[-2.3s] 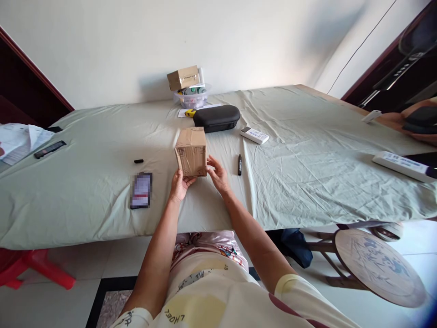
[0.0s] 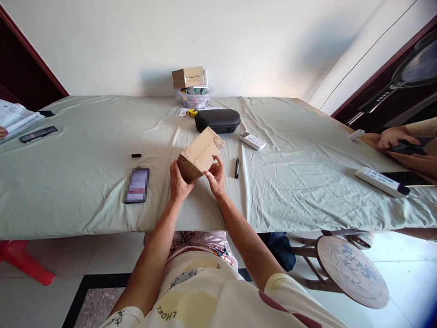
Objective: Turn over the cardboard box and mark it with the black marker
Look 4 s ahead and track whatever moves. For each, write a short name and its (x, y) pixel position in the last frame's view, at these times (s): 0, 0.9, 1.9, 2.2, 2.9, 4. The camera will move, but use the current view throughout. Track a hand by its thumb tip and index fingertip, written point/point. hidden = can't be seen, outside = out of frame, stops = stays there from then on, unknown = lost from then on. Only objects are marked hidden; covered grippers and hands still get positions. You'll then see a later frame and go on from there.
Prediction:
taped brown cardboard box: (200, 154) (204, 159) (194, 155) stops
left hand: (198, 177)/(174, 159) (189, 177)/(178, 159) (180, 170)/(172, 161) (192, 175)/(164, 162) (184, 172)/(164, 162) (176, 171)/(168, 164)
right hand: (204, 169)/(214, 154) (231, 158)/(228, 163) (218, 169)/(216, 163) (198, 170)/(216, 158) (213, 170)/(215, 158) (218, 170)/(216, 163)

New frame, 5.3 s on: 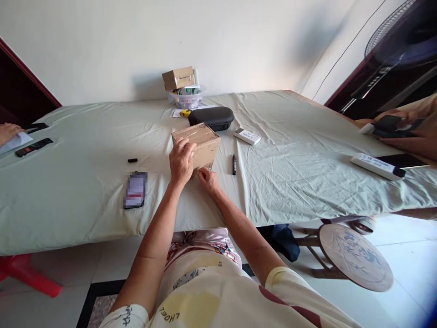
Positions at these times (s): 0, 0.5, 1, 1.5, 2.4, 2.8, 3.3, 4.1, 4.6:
black marker: (234, 164) (234, 164) (234, 164) (232, 163) (230, 160) (233, 155) (194, 169) (206, 163) (227, 159)
left hand: (190, 150)/(194, 145) (190, 148)/(194, 144) (189, 150)/(193, 145) (186, 150)/(191, 145) (182, 153)/(187, 146) (181, 150)/(187, 146) (187, 155)/(185, 141) (189, 156)/(183, 139) (183, 172)/(173, 157)
right hand: (197, 173)/(196, 176) (201, 167)/(199, 156) (190, 167)/(190, 149) (223, 153)/(220, 145) (230, 160)/(225, 158) (229, 156)/(232, 146) (192, 174)/(187, 167) (202, 165)/(198, 160) (221, 165)/(223, 160)

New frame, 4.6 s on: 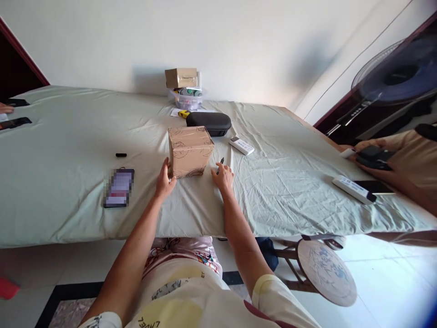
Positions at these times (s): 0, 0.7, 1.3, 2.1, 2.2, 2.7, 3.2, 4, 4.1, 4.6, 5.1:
taped brown cardboard box: (190, 150) (191, 149) (191, 149) (191, 149) (191, 149) (191, 149) (191, 149) (191, 149) (191, 149) (190, 153) (183, 156)
smartphone with lit screen: (119, 188) (122, 179) (124, 182) (168, 172) (176, 174) (178, 175) (123, 176) (122, 188) stops
left hand: (174, 172)/(166, 156) (122, 183)/(109, 176) (131, 192)/(108, 192) (179, 185)/(154, 175) (185, 186)/(160, 176) (188, 186)/(165, 177) (133, 185)/(110, 184) (161, 177)/(155, 162) (167, 178)/(163, 163) (179, 176)/(173, 172) (164, 172)/(161, 163)
right hand: (213, 170)/(216, 165) (216, 170)/(214, 161) (209, 173)/(205, 162) (183, 202)/(175, 191) (184, 213)/(176, 206) (183, 204)/(179, 201) (189, 192)/(179, 183) (209, 166)/(208, 163) (204, 172)/(207, 164) (198, 173)/(202, 171) (189, 180)/(188, 181)

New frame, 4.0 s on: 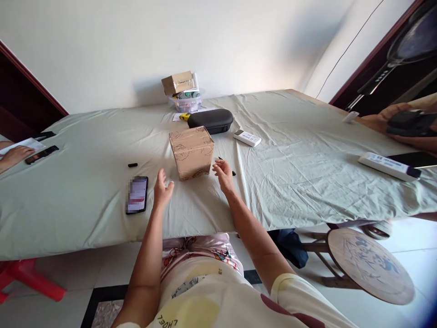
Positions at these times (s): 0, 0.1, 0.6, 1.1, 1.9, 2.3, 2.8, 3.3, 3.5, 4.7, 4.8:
taped brown cardboard box: (192, 152) (192, 152) (192, 155) (185, 159) (188, 163) (188, 163) (188, 163) (183, 163) (183, 162) (174, 162) (174, 162)
left hand: (170, 182)/(163, 169) (176, 182)/(171, 169) (187, 178)/(181, 175) (171, 177)/(167, 169) (193, 172)/(183, 169) (195, 172)/(184, 171) (182, 173)/(169, 164) (175, 176)/(161, 170) (175, 178)/(167, 174) (186, 178)/(171, 166) (188, 178)/(172, 166)
right hand: (214, 165)/(213, 162) (211, 171)/(212, 163) (205, 173)/(209, 170) (197, 181)/(197, 182) (204, 169)/(217, 153) (206, 167)/(217, 155) (220, 164)/(217, 166) (209, 174)/(210, 173) (210, 180)/(210, 178) (195, 191)/(196, 192) (195, 191)/(196, 192)

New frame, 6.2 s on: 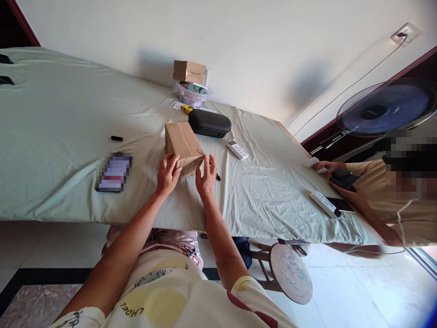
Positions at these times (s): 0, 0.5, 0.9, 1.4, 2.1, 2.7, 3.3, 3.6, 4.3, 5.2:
taped brown cardboard box: (184, 148) (176, 145) (179, 145) (183, 147) (179, 149) (179, 149) (174, 147) (178, 147) (186, 148) (184, 147)
left hand: (179, 167)/(177, 156) (172, 165)/(164, 154) (169, 163)/(161, 155) (166, 164)/(164, 162) (172, 167)/(164, 152) (169, 168)/(166, 154) (165, 165)/(158, 154) (167, 164)/(159, 156) (170, 163)/(165, 163) (169, 165)/(167, 167)
right hand: (198, 167)/(202, 154) (191, 172)/(195, 158) (199, 169)/(200, 160) (201, 170)/(202, 158) (194, 171)/(196, 159) (193, 172)/(196, 159) (189, 174)/(191, 163) (193, 169)/(198, 159) (203, 166)/(206, 158) (190, 169)/(192, 172)

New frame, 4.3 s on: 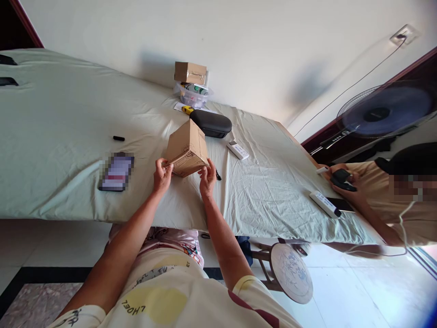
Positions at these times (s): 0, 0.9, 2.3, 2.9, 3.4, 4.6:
left hand: (171, 163)/(166, 163) (171, 165)/(169, 167) (168, 166)/(166, 172) (168, 166)/(166, 171) (168, 166)/(166, 171) (167, 164)/(166, 165)
right hand: (205, 166)/(207, 158) (192, 169)/(194, 172) (189, 171)/(194, 178) (188, 172)/(194, 178) (188, 172)/(194, 177) (188, 175)/(192, 178)

